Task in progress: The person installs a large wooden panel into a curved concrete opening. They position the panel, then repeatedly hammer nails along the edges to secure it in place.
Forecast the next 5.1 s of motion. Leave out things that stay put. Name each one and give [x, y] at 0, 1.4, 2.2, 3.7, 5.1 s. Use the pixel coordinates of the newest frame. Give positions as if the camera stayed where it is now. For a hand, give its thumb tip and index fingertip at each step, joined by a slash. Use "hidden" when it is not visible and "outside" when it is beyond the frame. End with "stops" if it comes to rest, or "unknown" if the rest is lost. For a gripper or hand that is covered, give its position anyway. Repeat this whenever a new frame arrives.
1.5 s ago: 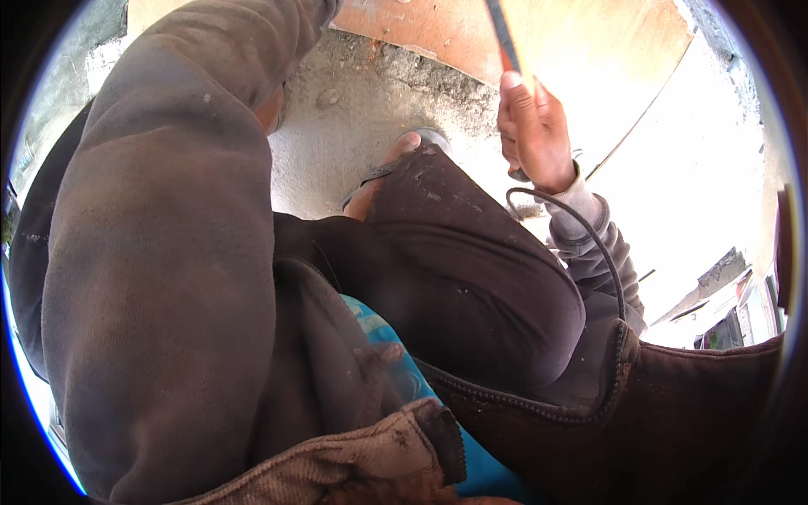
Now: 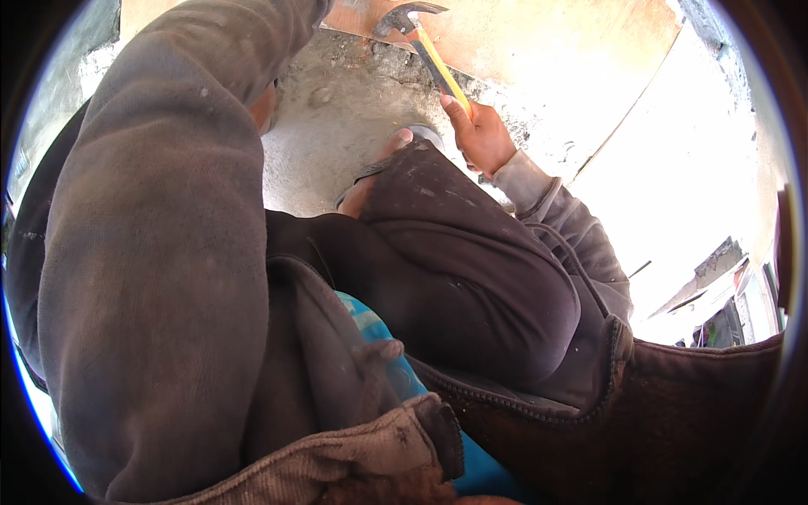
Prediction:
claw hammer with orange and grey handle: [433, 61] [598, 48] [571, 44] [505, 110] [505, 110]
left hand: outside [390, 1]/outside outside [308, 97]/[331, 85] unknown
right hand: [455, 93]/[465, 125] [526, 90]/[500, 129] [512, 86]/[490, 124] [484, 119]/[496, 114] outside

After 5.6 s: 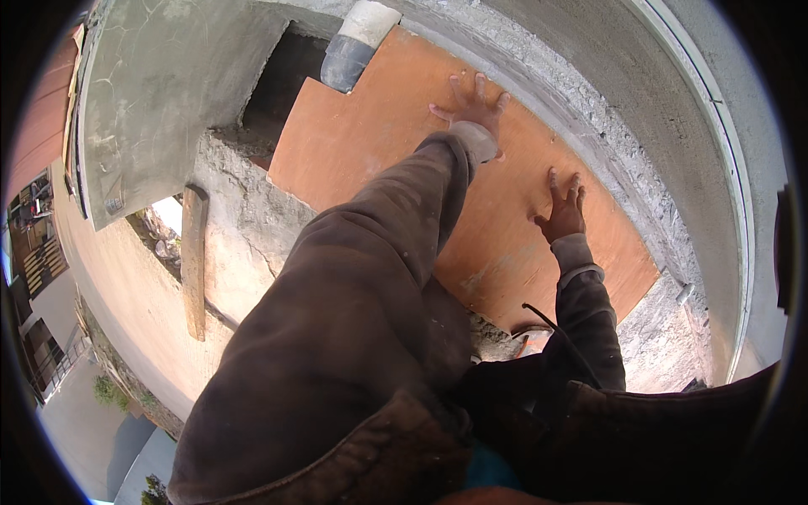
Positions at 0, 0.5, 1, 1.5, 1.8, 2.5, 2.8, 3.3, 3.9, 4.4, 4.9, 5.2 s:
left hand: [497, 155]/[503, 94] [499, 136]/[508, 96] [500, 121]/[507, 93] [474, 134]/[469, 74] [464, 130]/[458, 70] [460, 114]/[466, 70] [513, 150]/[520, 124] [561, 393]/[573, 399] [534, 344]/[552, 338] [545, 328]/[562, 320] [545, 309]/[562, 302] [546, 310]/[564, 303]
right hand: [532, 219]/[550, 170] [537, 220]/[556, 169] [538, 218]/[558, 167] [531, 225]/[551, 173] [522, 220]/[541, 170] [585, 347]/[607, 337] [517, 440]/[528, 458] [483, 434]/[489, 431] [503, 423]/[502, 421] [500, 415]/[503, 413] [499, 422]/[507, 424] [488, 421]/[501, 413]

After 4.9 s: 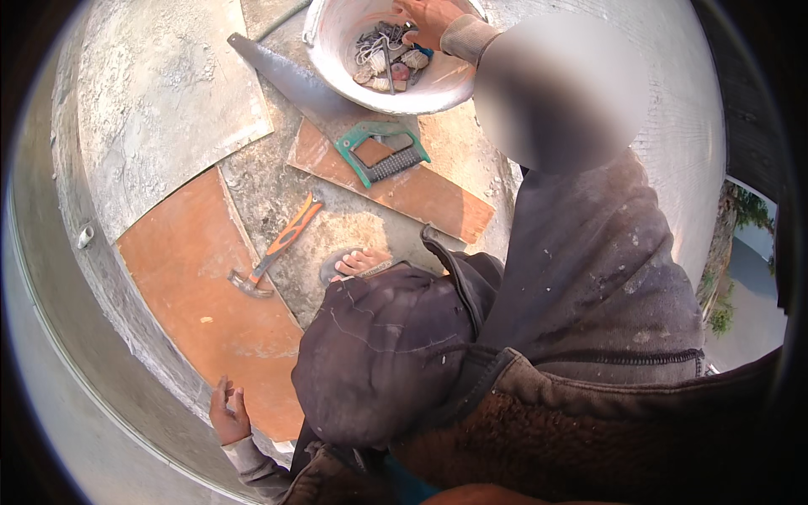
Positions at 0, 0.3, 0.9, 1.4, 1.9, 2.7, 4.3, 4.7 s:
small metal nail: hidden hidden hidden hidden [416, 9] [132, 397] hidden hidden
left hand: [238, 388]/[223, 374] [237, 388]/[222, 374] [237, 389]/[222, 374] [236, 388]/[221, 374] [240, 391]/[225, 378] [133, 386]/[113, 338] unknown
right hand: [409, 40]/[400, 22] [420, 67]/[388, 64] [429, 65]/[404, 58] [402, 49]/[390, 41] [420, 3]/[415, 2] [133, 393]/[135, 375] [156, 399]/[152, 390] unknown

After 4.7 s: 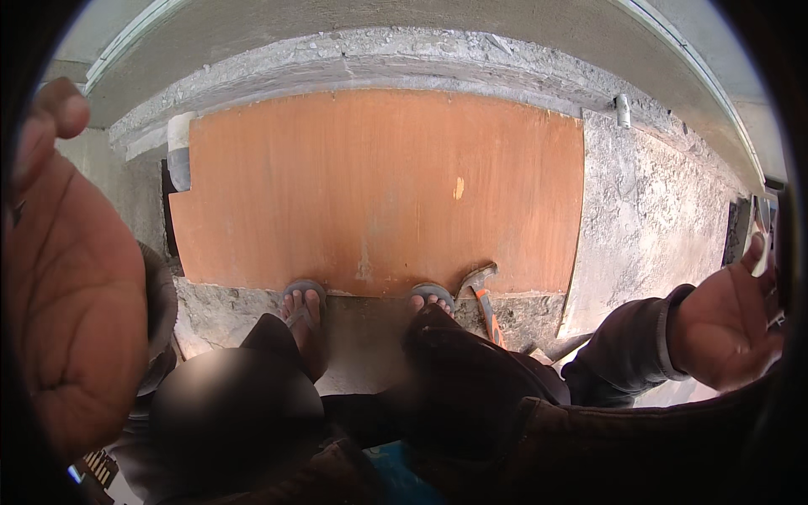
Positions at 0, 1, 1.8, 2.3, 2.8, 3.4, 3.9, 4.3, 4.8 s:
claw hammer with orange and grey handle: [486, 307] [493, 300] [419, 161] [407, 172] [420, 148] [419, 148] [420, 169] [412, 199] [431, 136]
small metal nail: hidden [354, 91] [367, 93] [366, 98] [369, 97] [370, 98] [367, 91] stops

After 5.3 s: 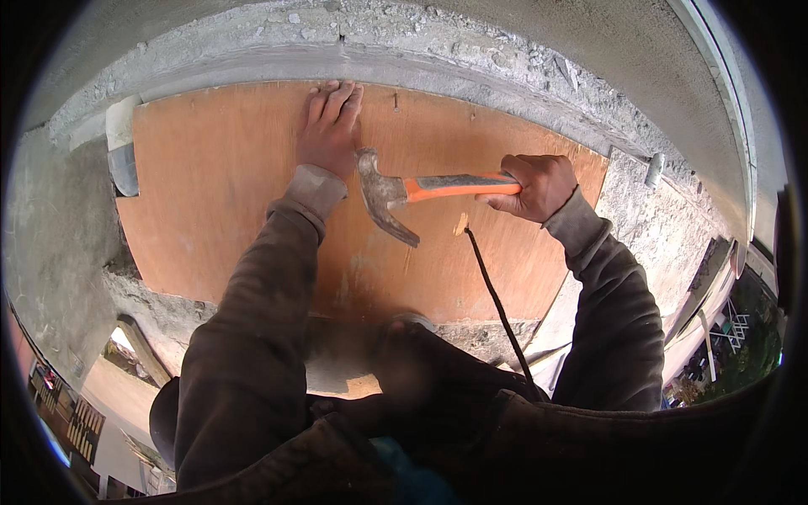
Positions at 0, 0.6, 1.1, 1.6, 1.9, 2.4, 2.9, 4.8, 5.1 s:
claw hammer with orange and grey handle: [442, 187] [462, 140] [440, 197] [457, 131] [455, 132] [464, 193] [487, 301] hidden hidden
left hand: [349, 120]/[359, 91] [349, 115]/[357, 90] [349, 122]/[357, 94] [356, 120]/[363, 89] [353, 118]/[359, 89] [342, 114]/[349, 90] [310, 127]/[317, 98] [142, 182]/[159, 183] [135, 190]/[154, 183]
right hand: [484, 206]/[510, 179] [496, 161]/[522, 145] [486, 197]/[505, 170] [485, 160]/[505, 138] [482, 153]/[501, 134] [481, 226]/[500, 220] [462, 335]/[478, 334] [435, 360]/[445, 360] [434, 358]/[444, 358]

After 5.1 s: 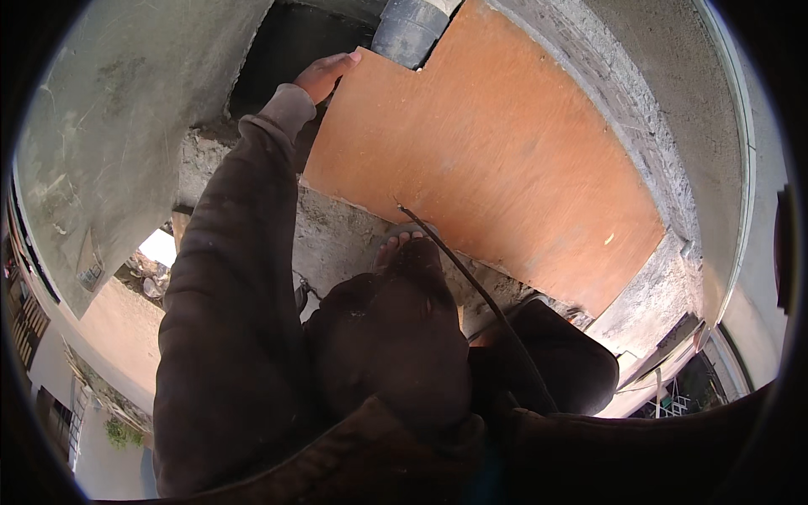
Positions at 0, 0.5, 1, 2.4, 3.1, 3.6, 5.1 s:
claw hammer with orange and grey handle: hidden hidden [639, 203] [464, 118] [431, 133] [532, 175] [526, 329]
left hand: [359, 52]/[369, 62] [353, 53]/[354, 50] [370, 51]/[375, 53] [379, 71]/[376, 75] [375, 70]/[372, 71] [470, 87]/[479, 28] [455, 85]/[493, 32]
right hand: [541, 323]/[543, 325] [537, 333]/[538, 335] [623, 249]/[623, 253] [463, 154]/[469, 168] [445, 166]/[461, 173] [539, 204]/[551, 208] [486, 285]/[500, 290]

